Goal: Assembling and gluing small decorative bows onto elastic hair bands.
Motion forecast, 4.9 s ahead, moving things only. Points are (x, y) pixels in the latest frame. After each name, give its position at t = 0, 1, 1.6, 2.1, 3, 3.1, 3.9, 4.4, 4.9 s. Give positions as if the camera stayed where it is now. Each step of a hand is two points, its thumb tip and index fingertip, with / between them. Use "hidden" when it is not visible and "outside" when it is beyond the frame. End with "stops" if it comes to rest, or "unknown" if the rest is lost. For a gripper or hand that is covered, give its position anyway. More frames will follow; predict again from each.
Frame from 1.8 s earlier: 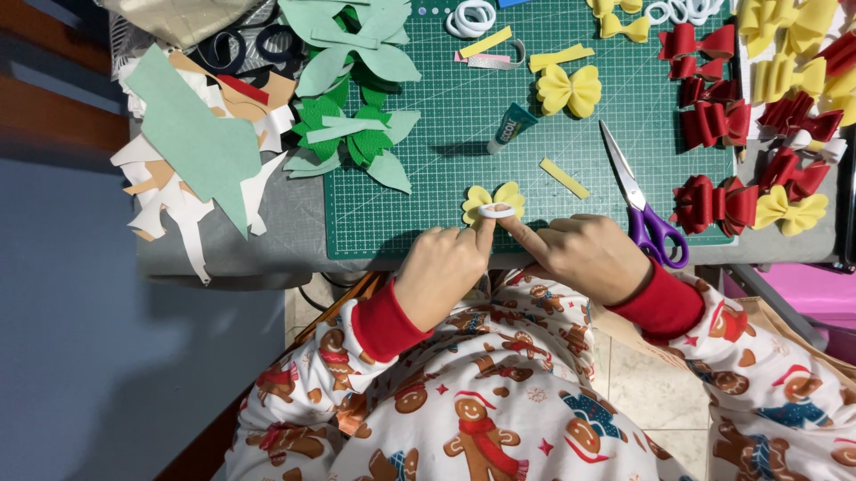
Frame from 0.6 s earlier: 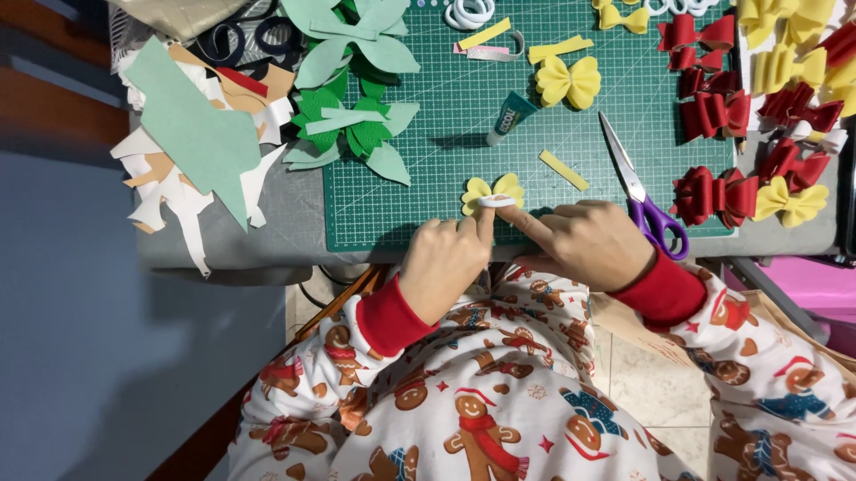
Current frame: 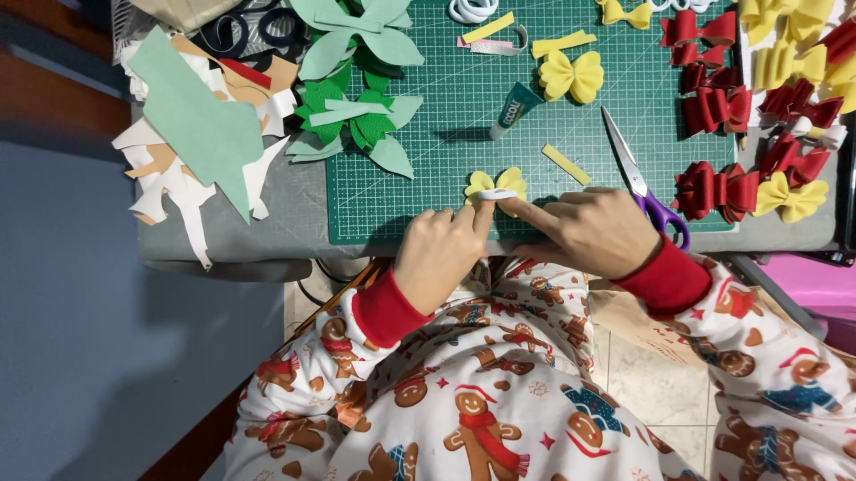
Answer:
narrow yellow strip: (566, 164) (566, 164) (566, 164) (564, 159) (547, 190) (531, 197) (465, 128) (490, 94) (486, 154)
teal glue tube: (515, 108) (515, 108) (515, 108) (515, 108) (515, 108) (515, 108) (519, 108) (531, 97) (620, 109)
left hand: (467, 228)/(479, 191) (486, 256)/(485, 192) (484, 255)/(491, 191) (482, 254)/(499, 185) (501, 243)/(498, 213) (511, 228)/(510, 192) (460, 121)/(474, 123) (502, 128)/(491, 113) (484, 144)/(486, 114)
right hand: (523, 257)/(505, 197) (525, 255)/(510, 197) (520, 246)/(509, 194) (570, 181)/(581, 167) (556, 217)/(572, 199) (539, 224)/(559, 206) (526, 99)/(537, 87) (537, 89)/(546, 83) (665, 111)/(649, 90)

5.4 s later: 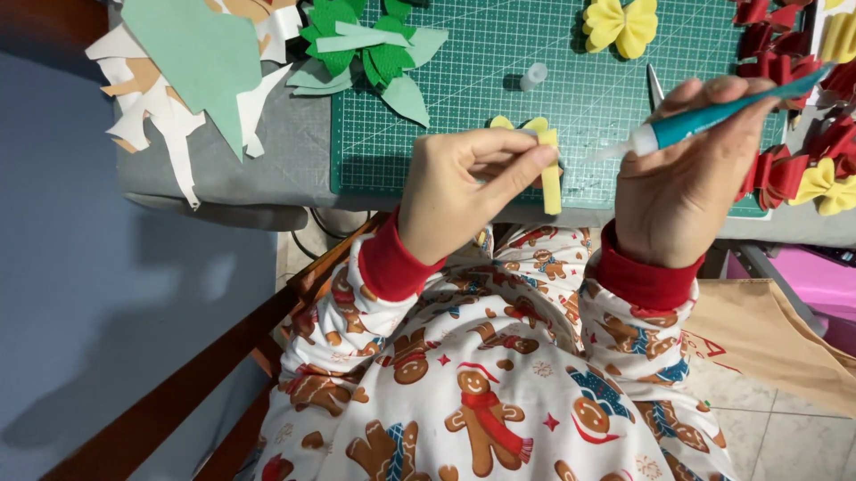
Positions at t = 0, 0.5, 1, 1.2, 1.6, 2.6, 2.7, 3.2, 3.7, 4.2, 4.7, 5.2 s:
yellow bow with white elastic band: (519, 128) (519, 128) (519, 128) (519, 128) (519, 128) (519, 128) (519, 128) (519, 128) (519, 128) (519, 128) (519, 128) (529, 150)
narrow yellow strip: (550, 174) (559, 196) (560, 195) (560, 196) (559, 196) (561, 197) (560, 197) (548, 190) (503, 171) (512, 162) (546, 183) (567, 145)
teal glue tube: (702, 120) (699, 172) (691, 174) (688, 174) (685, 175) (685, 184) (685, 183) (703, 114) (567, 63) stops
left hand: (546, 156)/(547, 144) (550, 181)/(549, 165) (551, 178)/(553, 164) (553, 179)/(553, 165) (553, 177)/(550, 167) (554, 182)/(554, 168) (553, 182)/(553, 168) (541, 176)/(537, 160) (496, 159)/(495, 148) (503, 156)/(500, 144) (536, 181)/(542, 162) (506, 175)/(514, 133)
right hand: (758, 130)/(733, 109) (761, 179)/(747, 168) (733, 191)/(744, 165) (727, 190)/(738, 164) (723, 190)/(734, 167) (723, 200)/(735, 176) (722, 200)/(736, 173) (753, 108)/(750, 112) (589, 59)/(589, 51) (567, 77)/(590, 39) (556, 184)/(543, 177) (574, 163)/(604, 153)

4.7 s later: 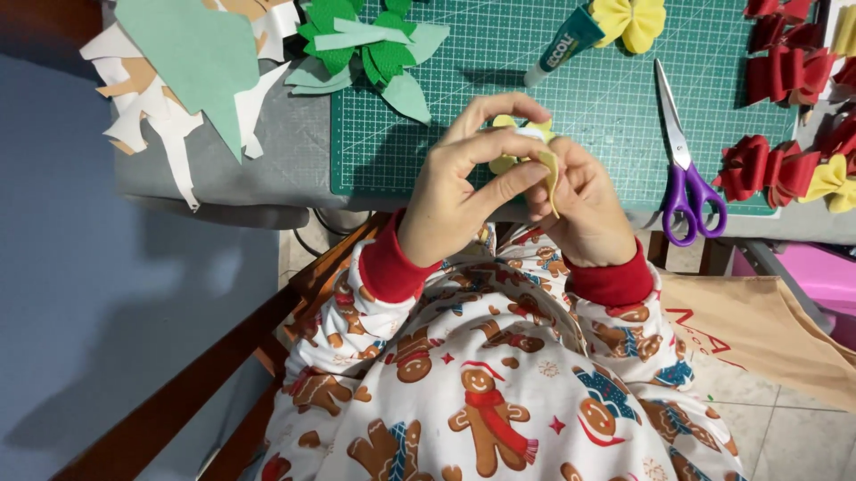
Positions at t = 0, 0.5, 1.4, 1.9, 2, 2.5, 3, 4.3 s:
yellow bow with white elastic band: (519, 138) (536, 143) (570, 166) (577, 165) (581, 164) (605, 144) (603, 142) (614, 136)
narrow yellow strip: (551, 176) (574, 137) (616, 127) (638, 109) (696, 117) (639, 193) (625, 181) (630, 165)
left hand: (541, 175)/(547, 155) (510, 168)/(519, 125) (533, 190)/(538, 103) (547, 183)/(565, 164) (549, 179)/(570, 162) (562, 172)/(586, 142) (563, 173)/(587, 143) (575, 155)/(588, 124)
right hand: (562, 177)/(549, 170) (580, 156)/(612, 145) (597, 154)/(624, 121) (621, 148)/(642, 116) (677, 152)/(693, 139) (630, 189)/(650, 187) (604, 170)/(662, 162) (610, 162)/(638, 136)

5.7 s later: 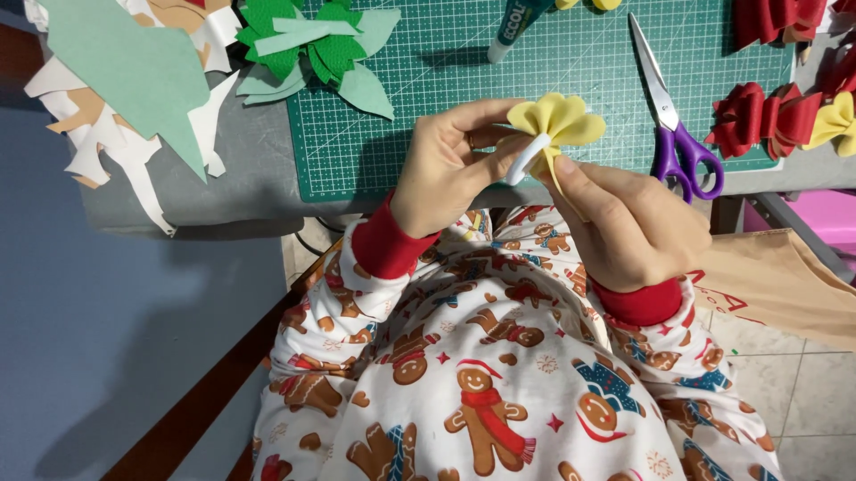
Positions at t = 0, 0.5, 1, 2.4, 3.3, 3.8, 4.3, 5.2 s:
yellow bow with white elastic band: (551, 132) (556, 141) (561, 143) (571, 152) (577, 152) (587, 158) (592, 171) (590, 178)
narrow yellow strip: (552, 171) (577, 164) (596, 155) (591, 126) (554, 114) (560, 122) (558, 137) (560, 152)
left hand: (521, 154)/(530, 105) (524, 156)/(536, 110) (524, 161)/(538, 117) (545, 165)/(558, 139) (560, 165)/(559, 142) (560, 172)/(558, 153) (572, 181)/(566, 159) (567, 192)/(557, 174)
right hand: (550, 165)/(566, 157) (574, 167)/(583, 150) (571, 164)/(573, 150) (568, 151)/(620, 121) (572, 157)/(578, 151) (568, 174)/(579, 149) (591, 175)/(597, 163) (587, 191)/(587, 175)

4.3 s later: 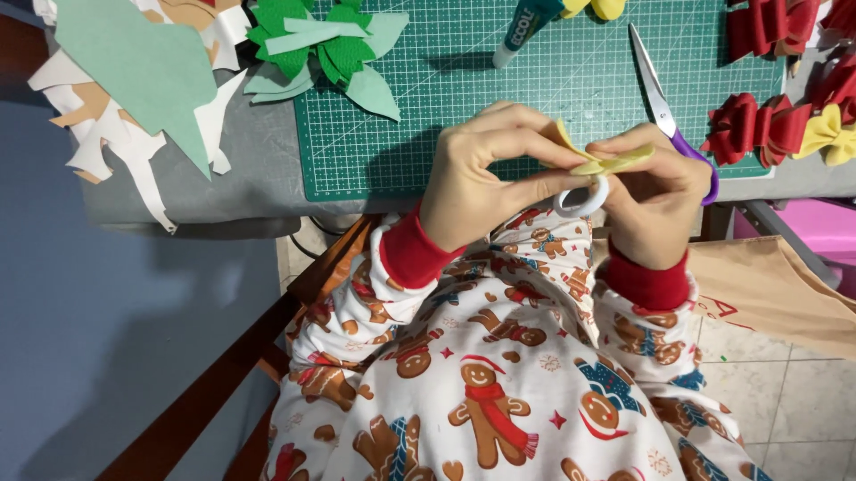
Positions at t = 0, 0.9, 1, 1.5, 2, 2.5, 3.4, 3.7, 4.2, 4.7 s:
yellow bow with white elastic band: (598, 171) (595, 179) (596, 178) (596, 186) (598, 173) (595, 152) (606, 152) (609, 155) (606, 154) (616, 147)
narrow yellow strip: (564, 138) (566, 153) (567, 153) (566, 173) (555, 167) hidden hidden hidden hidden (573, 143)
left hand: (580, 180)/(574, 158) (573, 191)/(564, 174) (574, 190)/(564, 173) (571, 194)/(562, 177) (577, 179)/(562, 158) (568, 164)/(558, 158) (571, 170)/(572, 156) (564, 173)/(580, 157) (569, 177)/(576, 163) (579, 217)/(587, 163)
right hand: (596, 176)/(601, 165) (592, 192)/(591, 176) (590, 190)/(591, 167) (586, 194)/(590, 173) (582, 185)/(588, 165) (589, 161)/(591, 149) (594, 159)/(628, 143) (587, 160)/(635, 146) (590, 159)/(629, 146) (603, 157)/(630, 149)

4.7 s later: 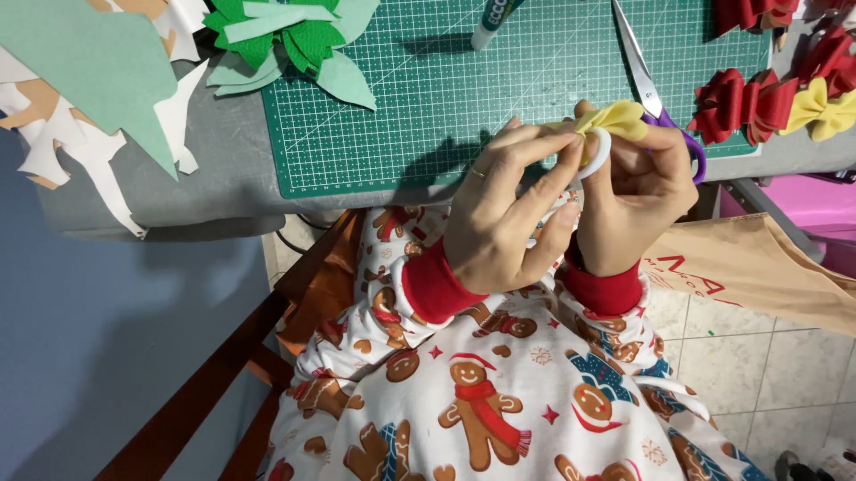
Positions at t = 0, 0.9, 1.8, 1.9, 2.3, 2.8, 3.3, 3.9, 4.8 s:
yellow bow with white elastic band: (605, 127) (602, 118) (588, 130) (586, 133) (593, 121) (590, 119) (597, 112) (594, 110) (568, 144)
narrow yellow strip: (559, 124) (548, 125) hidden hidden hidden hidden (627, 120) (626, 131) (571, 96)
left hand: (568, 203)/(574, 145) (587, 227)/(573, 138) (570, 118)/(576, 102) (566, 119)/(578, 108) (555, 146)/(540, 113) (558, 133)/(558, 99) (569, 129)/(574, 105) (576, 120)/(574, 93) (564, 126)/(567, 106)
right hand: (591, 138)/(619, 129) (584, 137)/(612, 112) (582, 142)/(628, 87) (585, 148)/(622, 91) (588, 134)/(641, 80) (581, 138)/(635, 101) (590, 132)/(636, 113) (616, 131)/(644, 101) (575, 109)/(585, 90)

